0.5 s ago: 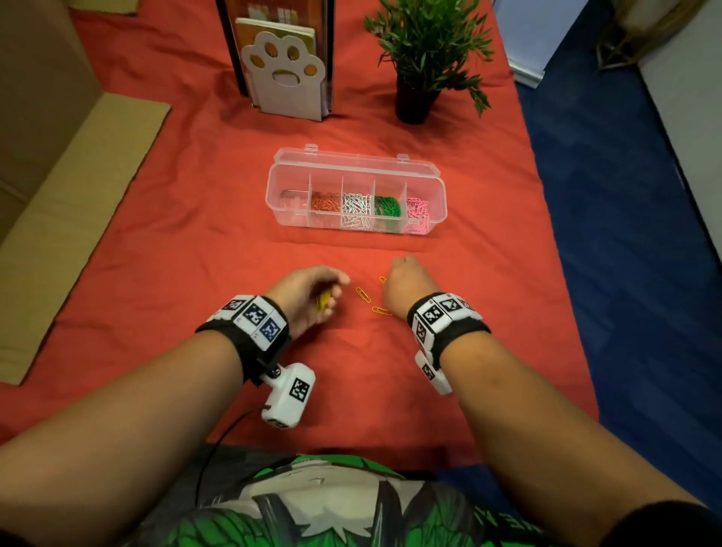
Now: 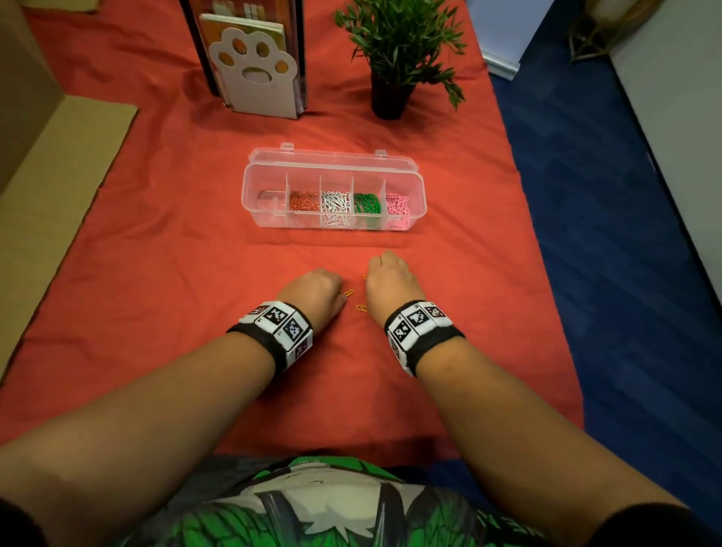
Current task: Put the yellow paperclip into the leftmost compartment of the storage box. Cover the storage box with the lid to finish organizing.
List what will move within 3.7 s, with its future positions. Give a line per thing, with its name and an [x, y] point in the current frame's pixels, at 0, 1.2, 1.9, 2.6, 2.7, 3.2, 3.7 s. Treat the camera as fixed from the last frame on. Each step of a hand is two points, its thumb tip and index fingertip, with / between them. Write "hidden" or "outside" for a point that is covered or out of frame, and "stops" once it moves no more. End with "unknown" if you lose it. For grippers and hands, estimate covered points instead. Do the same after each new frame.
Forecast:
clear storage box with hinged lid: [334, 195] [334, 195] [334, 195] [334, 195] [334, 195] [341, 180] [338, 195]
left hand: [347, 291]/[334, 287] [268, 175]/[270, 164] [244, 203]/[246, 189] [245, 202]/[249, 189] [245, 203]/[248, 188] [247, 204]/[248, 190] [256, 196]/[249, 185]
right hand: [378, 275]/[374, 268] [365, 299]/[368, 293] [264, 178]/[253, 174] [354, 148]/[335, 134] [410, 153]/[409, 144] [420, 184]/[413, 137] [398, 213]/[398, 176]

